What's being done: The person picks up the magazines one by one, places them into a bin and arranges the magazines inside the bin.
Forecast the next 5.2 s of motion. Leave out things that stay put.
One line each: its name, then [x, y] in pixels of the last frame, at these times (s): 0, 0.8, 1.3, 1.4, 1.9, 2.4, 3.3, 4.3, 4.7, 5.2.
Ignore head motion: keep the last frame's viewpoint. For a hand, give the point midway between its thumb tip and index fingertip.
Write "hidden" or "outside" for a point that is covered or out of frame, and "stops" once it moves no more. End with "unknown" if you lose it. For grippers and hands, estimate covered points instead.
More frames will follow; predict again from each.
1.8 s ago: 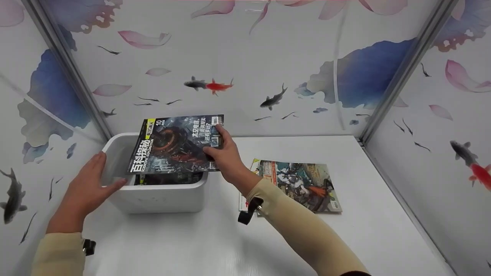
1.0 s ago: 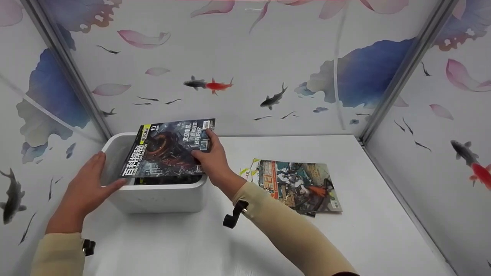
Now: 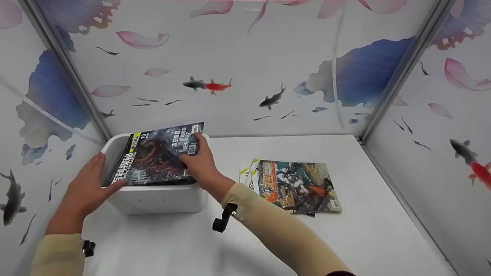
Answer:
dark-covered science magazine: [160, 156] [159, 156] [168, 174] stops
right hand: [192, 145] [187, 146] [191, 141] [192, 142] [213, 148] [251, 159] [311, 174] [329, 182] [329, 185] [326, 185]

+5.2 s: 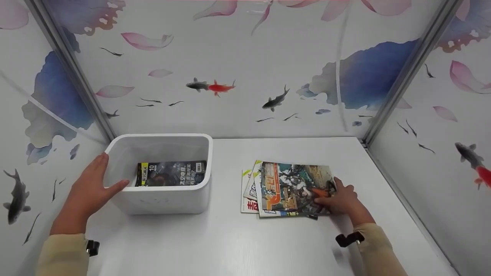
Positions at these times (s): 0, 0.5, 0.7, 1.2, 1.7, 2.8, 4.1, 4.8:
orange and teal illustrated magazine: [299, 189] [299, 188] [299, 188] [299, 188] [299, 186] [302, 181] [304, 166] [300, 160]
right hand: [329, 188] [327, 188] [328, 187] [327, 185] [329, 181] [331, 179] [334, 172] [331, 166]

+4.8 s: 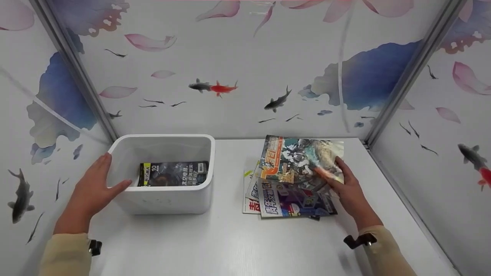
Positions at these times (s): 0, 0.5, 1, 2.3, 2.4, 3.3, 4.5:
orange and teal illustrated magazine: [302, 160] [300, 156] [293, 151] [269, 145] [267, 145] [245, 145] [215, 149]
right hand: [333, 167] [332, 163] [328, 160] [305, 148] [304, 148] [281, 146] [253, 148]

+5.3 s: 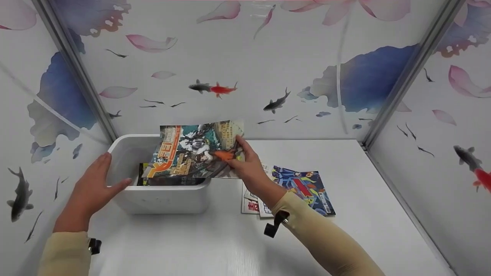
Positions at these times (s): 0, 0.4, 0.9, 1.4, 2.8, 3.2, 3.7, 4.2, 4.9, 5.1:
orange and teal illustrated magazine: [197, 151] [189, 153] [179, 152] [170, 151] [167, 151] [167, 156] [173, 163] [171, 174] stops
right hand: [235, 149] [227, 149] [216, 147] [208, 146] [202, 145] [200, 147] [199, 143] [221, 148] [289, 173] [311, 178]

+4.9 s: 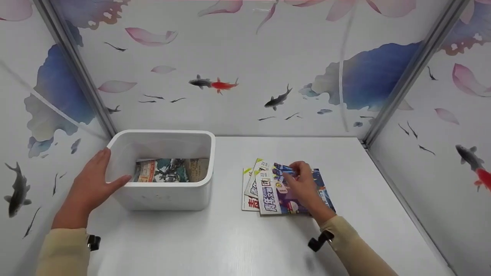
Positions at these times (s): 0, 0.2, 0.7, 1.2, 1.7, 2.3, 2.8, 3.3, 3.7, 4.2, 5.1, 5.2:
colorful purple and blue magazine: [292, 191] [292, 191] [292, 191] [292, 191] [293, 191] [292, 192] [291, 192] [294, 186] [292, 181] [292, 169] [285, 158] [283, 156]
right hand: [290, 170] [311, 175] [324, 185] [322, 186] [319, 188] [320, 186] [317, 187] [320, 182] [321, 179] [322, 171] [317, 159] [316, 158]

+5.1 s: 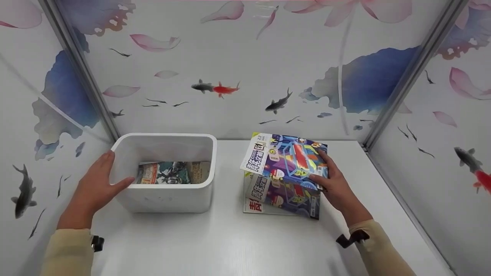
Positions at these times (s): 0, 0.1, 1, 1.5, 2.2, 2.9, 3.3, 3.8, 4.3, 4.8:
colorful purple and blue magazine: [285, 159] [284, 158] [267, 147] [256, 145] [241, 144] [224, 143] [213, 143] [200, 142] [193, 142] [184, 141]
right hand: [317, 162] [316, 160] [300, 149] [289, 145] [274, 143] [258, 141] [246, 140] [234, 139] [226, 138] [218, 137]

